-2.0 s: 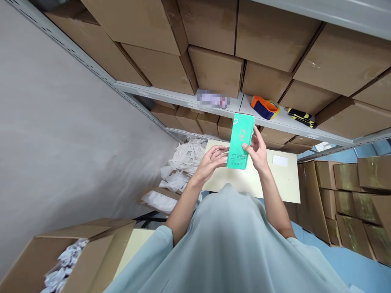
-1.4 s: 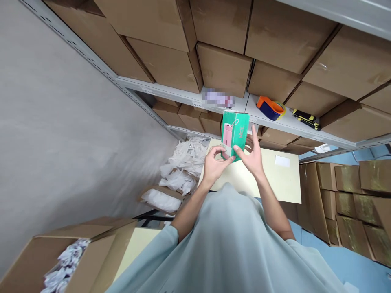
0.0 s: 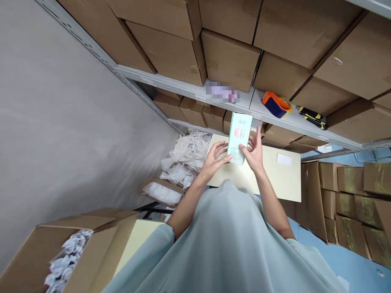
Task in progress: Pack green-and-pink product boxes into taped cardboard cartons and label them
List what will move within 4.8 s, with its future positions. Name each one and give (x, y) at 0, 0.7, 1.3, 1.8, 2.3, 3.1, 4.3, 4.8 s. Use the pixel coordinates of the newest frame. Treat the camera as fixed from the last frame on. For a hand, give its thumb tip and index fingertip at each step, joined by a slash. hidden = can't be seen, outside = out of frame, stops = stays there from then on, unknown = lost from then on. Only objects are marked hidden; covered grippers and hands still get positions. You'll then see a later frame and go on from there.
green-and-pink product box: (239, 138) (238, 138) (237, 141) (238, 142) (227, 155) (237, 148) (217, 148) (220, 148)
left hand: (233, 156)/(226, 144) (239, 158)/(226, 147) (235, 160)/(230, 151) (239, 162)/(226, 149) unknown
right hand: (238, 144)/(259, 125) (234, 146)/(255, 127) (240, 146)/(256, 129) (240, 141)/(257, 121) (228, 172)/(228, 164) (248, 139)/(245, 146) (218, 143)/(223, 136) (203, 99)/(209, 87)

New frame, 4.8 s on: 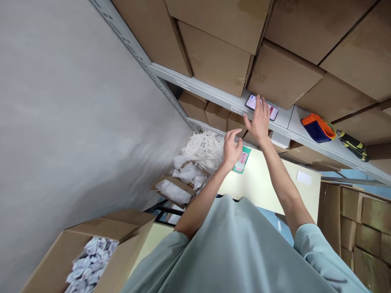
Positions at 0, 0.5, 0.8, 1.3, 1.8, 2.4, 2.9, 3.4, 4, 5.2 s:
small cardboard carton with white label: hidden outside outside outside outside outside (200, 204) (275, 180) (282, 181) (280, 179)
left hand: (237, 141)/(239, 132) (214, 189)/(213, 180) outside outside outside outside outside (273, 193)/(262, 182) (274, 184)/(276, 176) (294, 199)/(293, 191)
right hand: (243, 114)/(250, 100) (228, 163)/(236, 137) outside/(174, 287) outside outside outside (278, 230)/(279, 206) (317, 205)/(318, 199) (320, 211)/(314, 202) (316, 181)/(312, 179)

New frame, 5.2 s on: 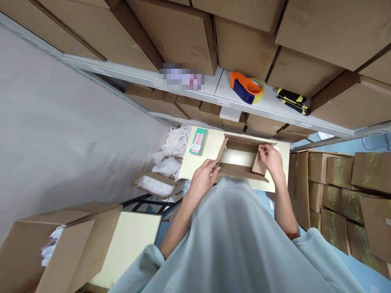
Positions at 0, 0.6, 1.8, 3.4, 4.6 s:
small cardboard carton with white label: (241, 158) (248, 160) (236, 150) (231, 154) (228, 157)
left hand: (222, 170)/(223, 161) (236, 155)/(226, 138) (223, 142)/(218, 131) (213, 147)/(211, 138) (211, 149)/(210, 139)
right hand: (260, 150)/(259, 149) (274, 160)/(283, 153) (252, 151)/(254, 150) (247, 156)/(252, 154) (243, 157)/(246, 157)

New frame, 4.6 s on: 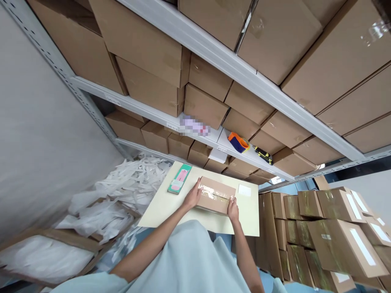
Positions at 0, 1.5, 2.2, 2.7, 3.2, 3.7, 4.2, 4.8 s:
orange-and-blue tape dispenser: (238, 142) (237, 155) (226, 188) (224, 197) (224, 200) (226, 207) (226, 194) (225, 196)
left hand: (201, 187)/(200, 178) (226, 169)/(228, 165) (213, 192)/(214, 185) (224, 188)/(224, 184) (222, 190)/(220, 195) (198, 185)/(195, 187) (197, 186)/(196, 186) unknown
right hand: (231, 195)/(230, 196) (234, 162)/(235, 160) (216, 196)/(214, 194) (219, 211)/(219, 206) (220, 214)/(221, 212) (226, 212)/(230, 218) (225, 198)/(232, 203) (223, 199)/(230, 204)

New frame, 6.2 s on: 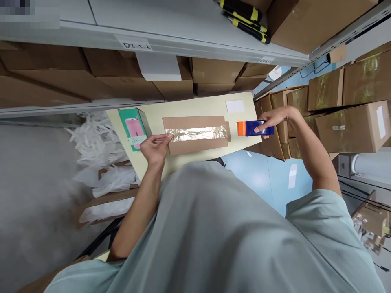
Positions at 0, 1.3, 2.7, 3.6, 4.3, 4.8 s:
small cardboard carton with white label: (197, 134) (197, 134) (200, 129) (189, 130) (190, 129) (192, 136)
orange-and-blue tape dispenser: (255, 128) (223, 90) outside stops
left hand: (171, 135)/(166, 138) (199, 107)/(200, 90) (190, 132)/(173, 132) (166, 155)/(167, 148) (140, 139)/(146, 130) (142, 153)/(145, 140)
right hand: (255, 130)/(261, 129) (227, 103)/(228, 96) (214, 128)/(225, 124) (218, 148)/(214, 143) (230, 132)/(224, 127) (239, 139)/(235, 132)

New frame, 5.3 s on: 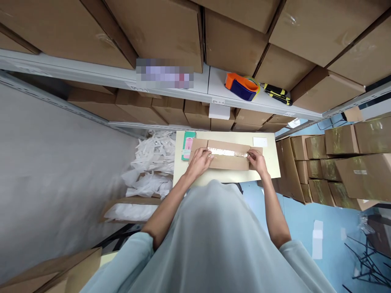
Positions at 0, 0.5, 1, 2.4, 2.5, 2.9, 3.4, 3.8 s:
small cardboard carton with white label: (227, 155) (225, 159) (224, 153) (207, 181) (193, 199) outside outside outside
left hand: (212, 155)/(213, 154) (210, 174)/(211, 172) (210, 170)/(214, 171) (175, 209)/(167, 203) (163, 241)/(153, 237) outside outside outside
right hand: (248, 155)/(246, 152) (245, 149)/(245, 145) (240, 144)/(241, 141) (241, 165)/(242, 164) (229, 172)/(230, 170) (160, 255)/(169, 239) outside outside

